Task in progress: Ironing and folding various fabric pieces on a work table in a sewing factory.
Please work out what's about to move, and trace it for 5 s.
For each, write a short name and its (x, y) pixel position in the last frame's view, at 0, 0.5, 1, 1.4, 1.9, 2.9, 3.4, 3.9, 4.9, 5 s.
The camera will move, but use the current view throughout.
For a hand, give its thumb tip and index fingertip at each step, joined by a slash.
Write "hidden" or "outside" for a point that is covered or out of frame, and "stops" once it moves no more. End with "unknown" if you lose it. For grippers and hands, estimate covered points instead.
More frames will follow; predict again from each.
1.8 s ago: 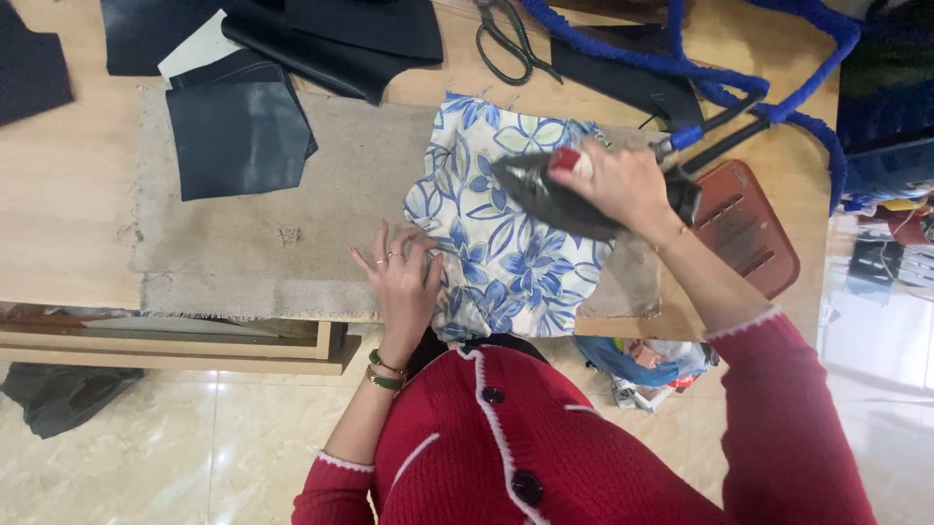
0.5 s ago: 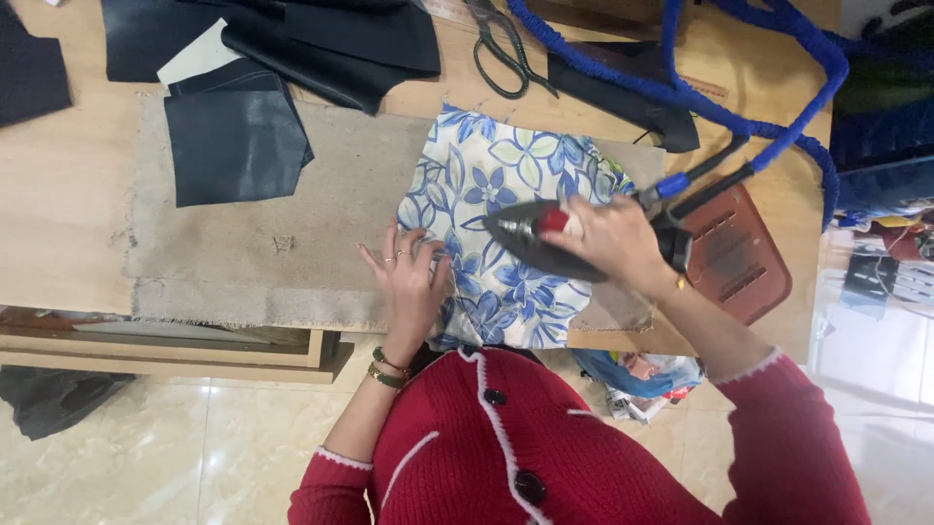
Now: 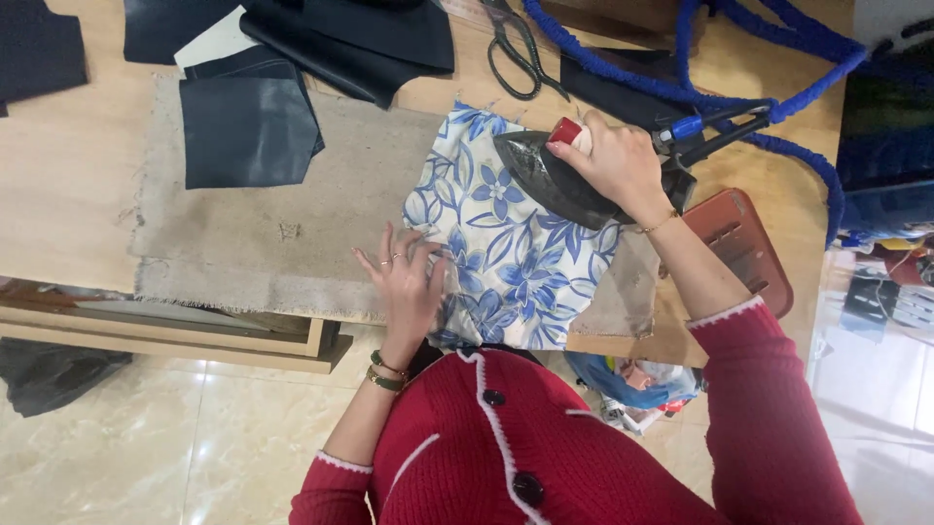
steam iron with red handle: (576, 175) (582, 184) (680, 278) (771, 268) (764, 258) (749, 116) stops
blue and white floral cloth: (506, 233) (506, 233) (518, 224) (515, 225) (505, 193) (339, 110) (309, 95) stops
wooden pressing block: hidden hidden hidden hidden hidden (595, 7) outside outside (534, 145) (575, 150)
left hand: (445, 258)/(439, 249) (444, 261)/(435, 249) (506, 316)/(496, 285) (516, 343)/(524, 322) (439, 185)/(442, 183) (430, 161)/(424, 159) (365, 147)/(343, 127) (495, 239)/(496, 201) (493, 237)/(486, 205) (492, 238)/(485, 207)
right hand: (552, 149)/(585, 128) (551, 168)/(579, 133) (645, 276)/(647, 237) (777, 253)/(775, 252) (739, 294)/(771, 253) (614, 39)/outside (676, 4)/outside outside (530, 178)/(541, 119) (561, 179)/(594, 125)

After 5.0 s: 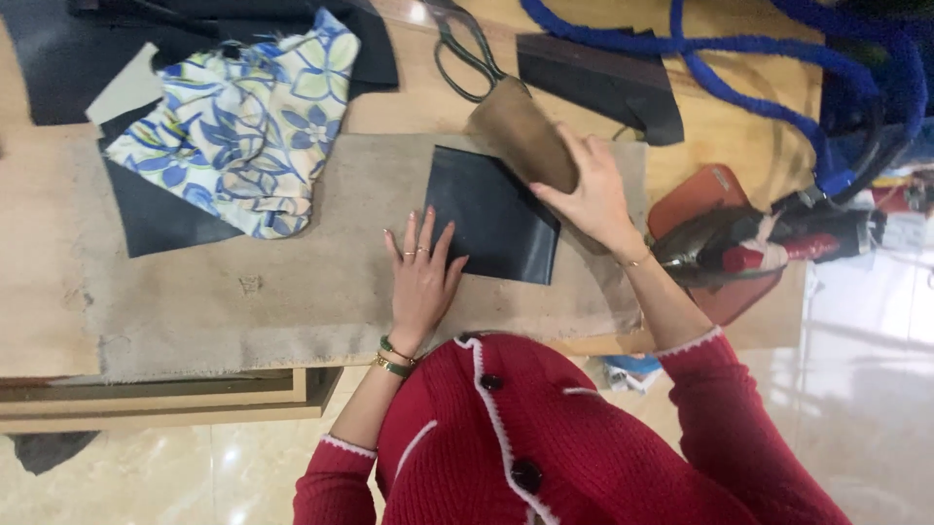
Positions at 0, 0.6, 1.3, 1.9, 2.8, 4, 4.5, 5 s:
black leather pocket piece with rounded corner: (492, 216) (501, 220) (488, 214) (496, 225) (426, 226) (127, 269) (148, 259) (148, 259)
wooden pressing block: (540, 157) (618, 287) (594, 232) (589, 132) (575, 154) (578, 134) (560, 128) (546, 103)
small glossy black leather piece with angled corners: (163, 219) (163, 219) (163, 219) (163, 219) (163, 219) hidden (139, 139) hidden
left hand: (466, 257)/(454, 225) (492, 169)/(488, 146) (385, 184)/(378, 180) (498, 179)/(497, 163) (383, 210)/(382, 205) (166, 226)/(160, 217) (128, 152)/(126, 170) unknown
right hand: (530, 188)/(558, 126) (595, 291)/(649, 260) (570, 244)/(620, 200) (574, 159)/(610, 108) (481, 191)/(473, 174) (552, 159)/(593, 98) (555, 158)/(585, 94) (540, 130)/(570, 66)

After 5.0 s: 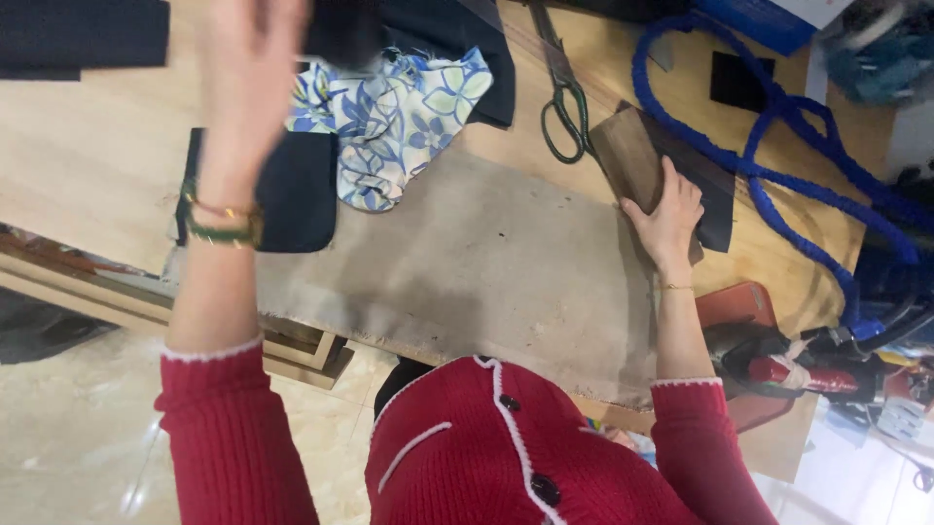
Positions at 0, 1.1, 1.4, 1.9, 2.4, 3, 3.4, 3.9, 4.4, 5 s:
wooden pressing block: (642, 178) (627, 176) (614, 155) (616, 164) (616, 164) (616, 164) (616, 164) (616, 164) (616, 164) (600, 168)
small glossy black leather piece with angled corners: hidden (489, 196) (458, 145) (374, 118) stops
matte black pocket piece with rounded corner: (693, 175) (693, 175) (693, 175) (687, 140) (635, 222) (541, 260) (512, 248) (531, 264) (615, 313) (566, 279)
right hand: (621, 200)/(665, 158) (606, 223)/(650, 181) (601, 191)/(630, 159) (714, 168)/(717, 169) (659, 240)/(660, 238) (580, 258)/(567, 251) (597, 262)/(613, 240) (582, 256)/(609, 223) (616, 311)/(612, 276) (620, 233)/(656, 206)

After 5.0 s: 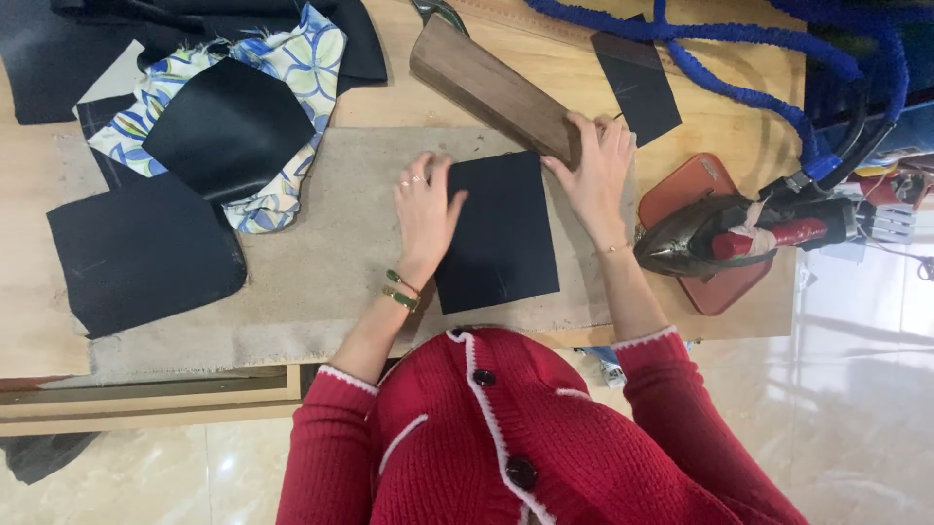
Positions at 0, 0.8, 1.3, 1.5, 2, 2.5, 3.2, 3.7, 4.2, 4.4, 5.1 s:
left hand: (466, 193)/(453, 161) (521, 278)/(519, 248) (517, 256)/(516, 234) (500, 207)/(502, 190) (502, 175)/(495, 173) (499, 169)/(495, 173) (497, 169)/(495, 171) (499, 170)/(497, 169) (505, 171)/(501, 170) (503, 172)/(501, 172) (503, 180)/(490, 169)
right hand: (543, 157)/(569, 116) (507, 171)/(507, 168) (521, 161)/(526, 163) (538, 172)/(539, 166) (513, 173)/(509, 162) (514, 162)/(511, 159) (553, 174)/(553, 162) (521, 169)/(524, 170) (532, 173)/(532, 176) (522, 167)/(520, 170) (538, 162)/(534, 166)

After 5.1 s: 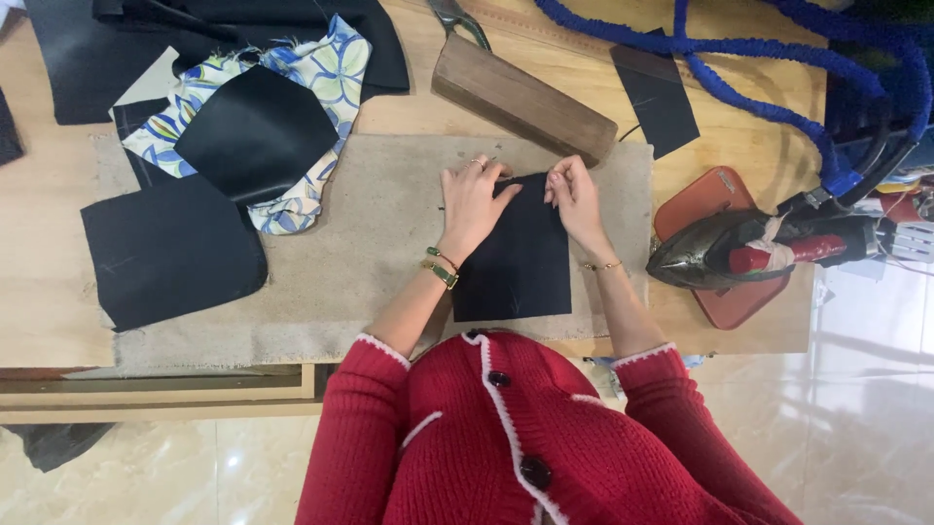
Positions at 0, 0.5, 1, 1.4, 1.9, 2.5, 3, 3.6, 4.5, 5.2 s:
left hand: (520, 188)/(507, 177) (505, 186)/(501, 180) (489, 187)/(483, 178) (521, 178)/(513, 179) (512, 177)/(503, 179) (501, 176)/(492, 178) (481, 175)/(476, 175) (470, 199)/(454, 179) (452, 212)/(452, 209) (428, 221)/(432, 218)
right hand: (554, 171)/(550, 175) (556, 171)/(551, 176) (555, 170)/(551, 175) (555, 171)/(550, 176) (564, 173)/(559, 176) (514, 181)/(519, 186) (522, 178)/(525, 184) (527, 179)/(533, 170) (469, 221)/(466, 205) (461, 229)/(465, 216)

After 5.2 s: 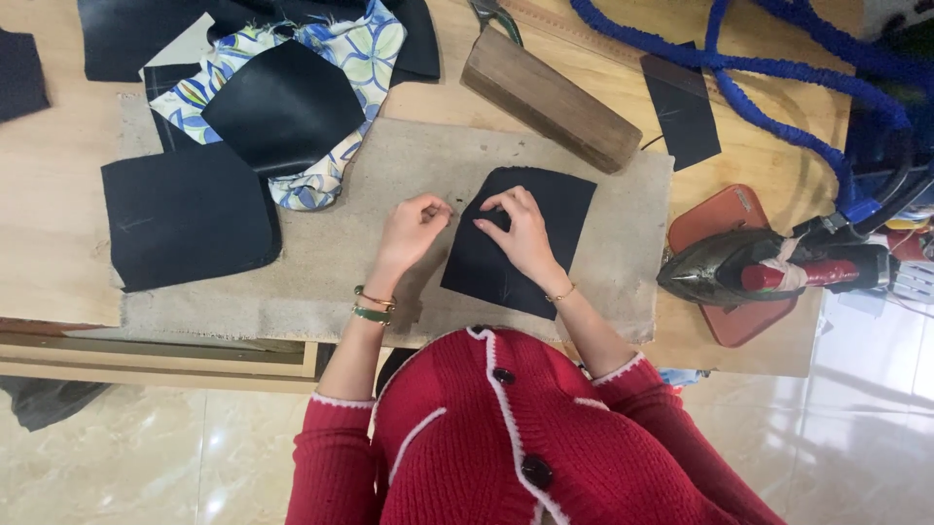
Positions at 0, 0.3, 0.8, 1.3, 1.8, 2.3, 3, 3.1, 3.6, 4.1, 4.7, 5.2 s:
matte black pocket piece with rounded corner: (520, 241) (519, 240) (519, 241) (520, 239) (521, 246) (531, 204) (539, 196) stops
left hand: (448, 212)/(451, 210) (421, 215)/(428, 214) (433, 219)/(431, 211) (459, 240)/(455, 245) (466, 260)/(463, 268) (531, 297)/(531, 295) (506, 254)/(503, 248) (506, 256)/(500, 251) (505, 261)/(496, 259) (503, 258)/(498, 257) (504, 259)/(500, 257) (501, 258)/(499, 249)
right hand: (479, 223)/(485, 211) (475, 227)/(481, 212) (459, 224)/(461, 219) (563, 211)/(598, 201) (553, 205)/(582, 177) (517, 161)/(520, 128) (508, 281)/(527, 260) (504, 279)/(525, 262) (511, 268)/(519, 265) (518, 265)/(524, 266) (534, 265)/(538, 243) (523, 258)/(524, 256)

